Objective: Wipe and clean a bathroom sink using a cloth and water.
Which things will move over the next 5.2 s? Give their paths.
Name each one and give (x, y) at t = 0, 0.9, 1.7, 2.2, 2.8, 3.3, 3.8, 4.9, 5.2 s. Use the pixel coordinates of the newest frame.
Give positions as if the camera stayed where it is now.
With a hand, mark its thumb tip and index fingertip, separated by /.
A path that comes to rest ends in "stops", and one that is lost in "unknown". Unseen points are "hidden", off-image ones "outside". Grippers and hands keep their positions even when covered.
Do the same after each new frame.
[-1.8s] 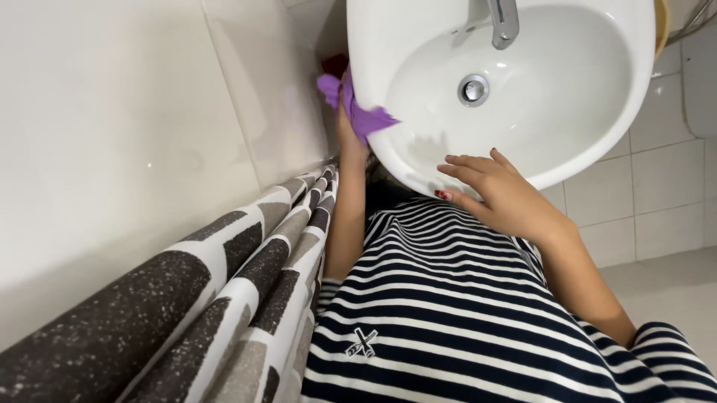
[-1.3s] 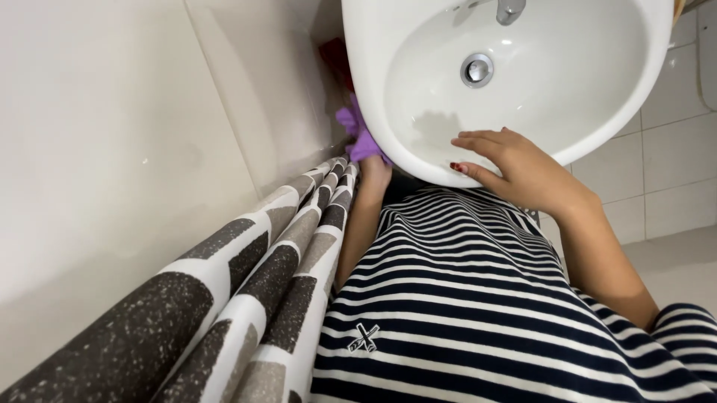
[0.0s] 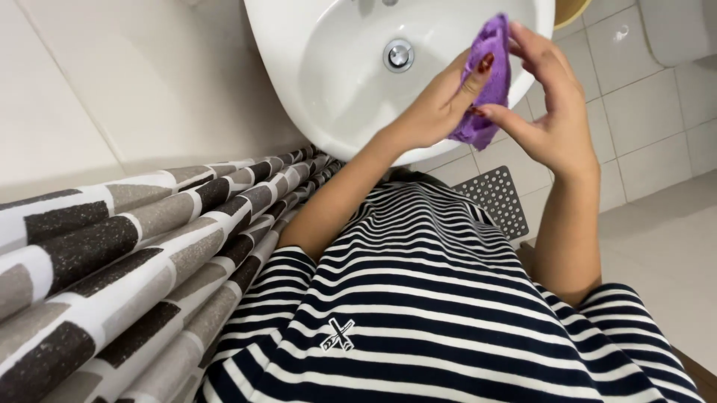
purple cleaning cloth: (487, 81) (418, 99) (437, 50) (459, 23) (409, 72) (429, 57) (380, 79) (404, 82) (397, 60)
left hand: (483, 69)/(496, 36) (452, 35)/outside (439, 67)/outside (400, 76)/(397, 47) (383, 26)/(396, 46) (424, 70)/(408, 26) (362, 17)/(393, 27) (467, 123)/(443, 110) (394, 91)/(363, 53)
right hand: (481, 104)/(518, 32) (431, 53)/(428, 3) (456, 46)/(441, 35) outside (410, 57)/(412, 41) (439, 3)/(422, 3) (352, 124)/(346, 100) (352, 66)/(392, 73) outside/(377, 28)

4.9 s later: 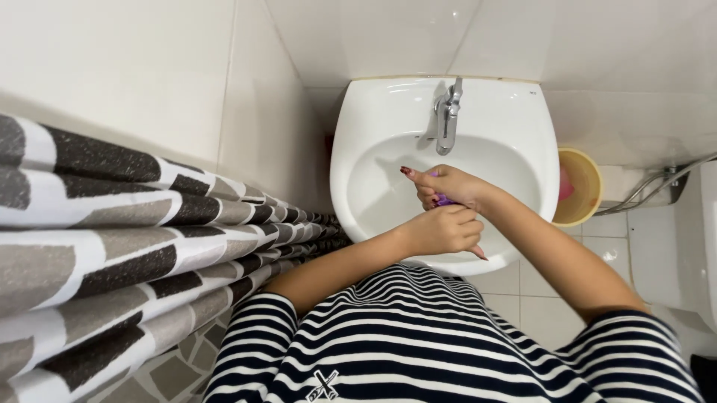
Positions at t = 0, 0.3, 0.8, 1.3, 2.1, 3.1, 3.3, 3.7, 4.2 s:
purple cleaning cloth: (443, 200) (446, 183) (423, 192) (415, 182) (416, 201) (405, 178) (421, 179) (428, 162) (447, 185)
left hand: (477, 254)/(463, 235) (434, 203)/(422, 167) (431, 164)/(437, 191) (380, 152)/(407, 168) (467, 245)/(442, 233) (360, 136)/(381, 164) (367, 141)/(388, 166) (377, 132)/(401, 153) (429, 175)/(443, 181)
right hand: (410, 171)/(436, 190) (439, 133)/(441, 157) (375, 267)/(403, 237) (467, 155)/(442, 182) (376, 176)/(410, 194) (405, 199)/(410, 160) (433, 180)/(433, 153) (477, 119)/(459, 122) (391, 221)/(420, 224)

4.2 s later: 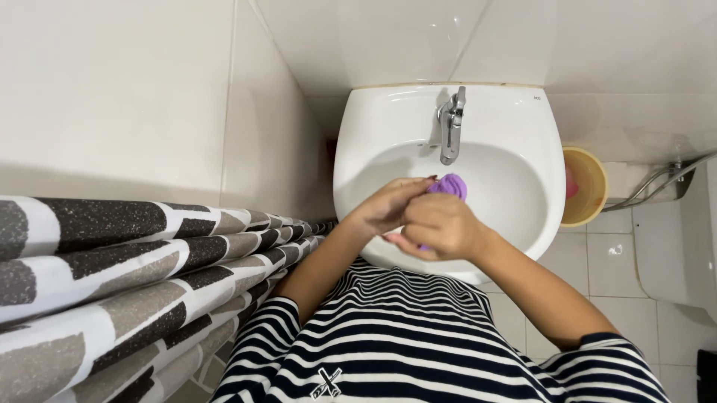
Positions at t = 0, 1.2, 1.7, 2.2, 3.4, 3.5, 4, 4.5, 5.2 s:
purple cleaning cloth: (446, 190) (425, 209) (444, 213) (461, 217) (426, 190) (426, 194) (423, 211) (421, 214) (427, 243)
left hand: (428, 179)/(443, 184) (418, 159)/(428, 183) (522, 232)/(508, 213) (488, 250)/(482, 246) (474, 225)/(482, 222) (445, 184)/(452, 185) (407, 167)/(405, 166) (415, 191)/(435, 194) (434, 226)/(442, 234)
right hand: (391, 230)/(420, 232) (396, 232)/(413, 217) (493, 132)/(500, 174) (402, 189)/(439, 199) (419, 162)/(420, 186) (442, 173)/(410, 184) (395, 235)/(425, 207) (417, 200)/(414, 182) (346, 301)/(377, 283)

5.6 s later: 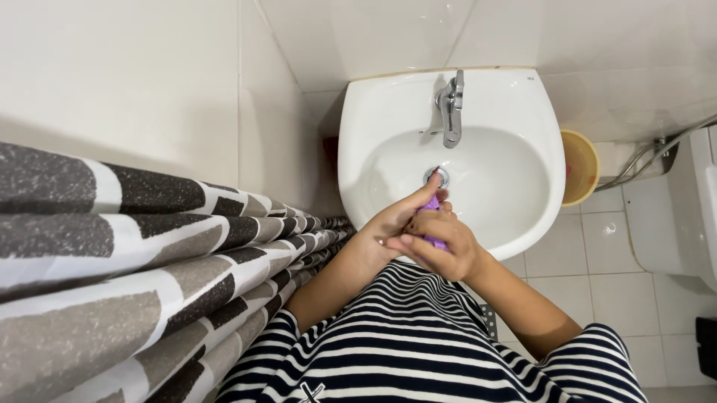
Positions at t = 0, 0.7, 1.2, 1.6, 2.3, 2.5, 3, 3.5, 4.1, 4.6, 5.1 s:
purple cleaning cloth: (431, 217) (460, 237) (454, 203) (448, 198) (441, 192) (439, 190) (455, 223) (475, 248) (477, 275) (466, 276) (467, 219)
left hand: (435, 176)/(451, 196) (489, 249)/(463, 224) (495, 278)/(473, 250) (483, 247)/(459, 228) (450, 212)/(441, 205) (456, 245)/(445, 227) (444, 213)/(435, 190) (449, 262)/(449, 216) (415, 247)/(430, 228) (382, 238)/(403, 227) (422, 221)/(426, 188)
right hand: (390, 249)/(405, 235) (471, 154)/(471, 187) (421, 172)/(450, 194) (391, 198)/(427, 207) (391, 166)/(410, 187) (425, 165)/(425, 180) (475, 231)/(473, 217) (529, 264)/(534, 261) (551, 307)/(560, 289) (559, 329)/(552, 329) (450, 220)/(483, 204)

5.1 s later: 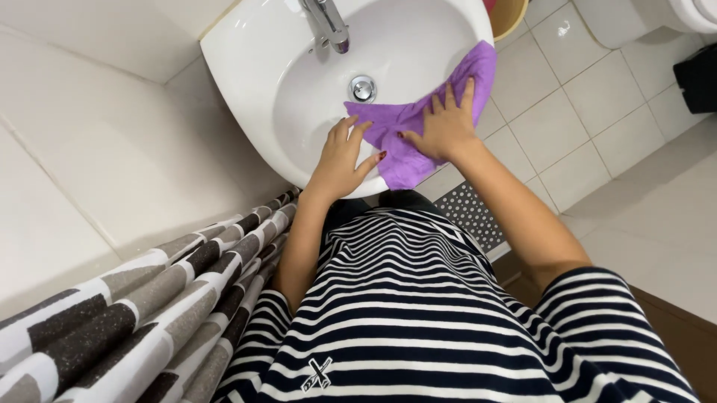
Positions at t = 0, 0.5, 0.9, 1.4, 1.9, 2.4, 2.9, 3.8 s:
purple cleaning cloth: (423, 123) (401, 80) (348, 131) (421, 73) (293, 117) (462, 72) (284, 126) (286, 44)
left hand: (379, 157)/(365, 121) (334, 175)/(338, 158) (313, 164)/(318, 147) (289, 160)/(289, 138) (259, 165)/(250, 142) (255, 151)/(234, 135) (243, 168)/(225, 151) (249, 177)/(234, 157)
right hand: (408, 135)/(432, 99) (355, 95)/(376, 53) (323, 157)/(318, 130) (395, 110)/(397, 70) (269, 132)/(301, 102) (443, 117)/(441, 74) (277, 170)/(275, 126) (259, 63)/(276, 34)

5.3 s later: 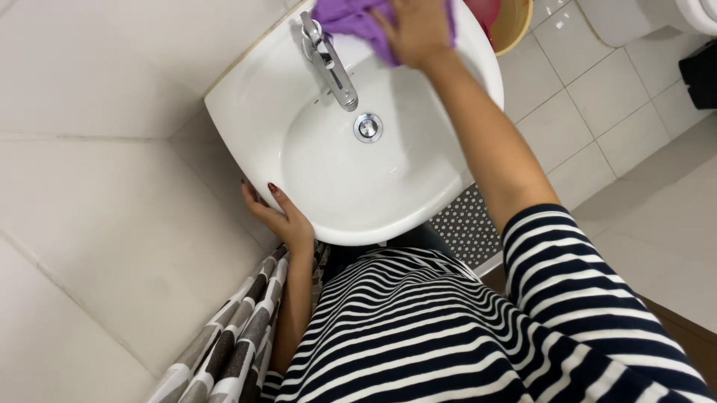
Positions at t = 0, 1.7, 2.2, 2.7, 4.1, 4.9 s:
purple cleaning cloth: (379, 22) (490, 135) (459, 206) (373, 264) (316, 229) (336, 169)
left hand: (276, 189)/(243, 184) (260, 204)/(237, 195) (268, 223)/(250, 205) (319, 233)/(325, 222) (302, 213)/(278, 207) (349, 172)/(352, 155)
right hand: (374, 16)/outside (462, 152)/(464, 148) (469, 160)/(446, 143) (352, 251)/(333, 239) (378, 220)/(361, 218) (379, 213)/(364, 205)

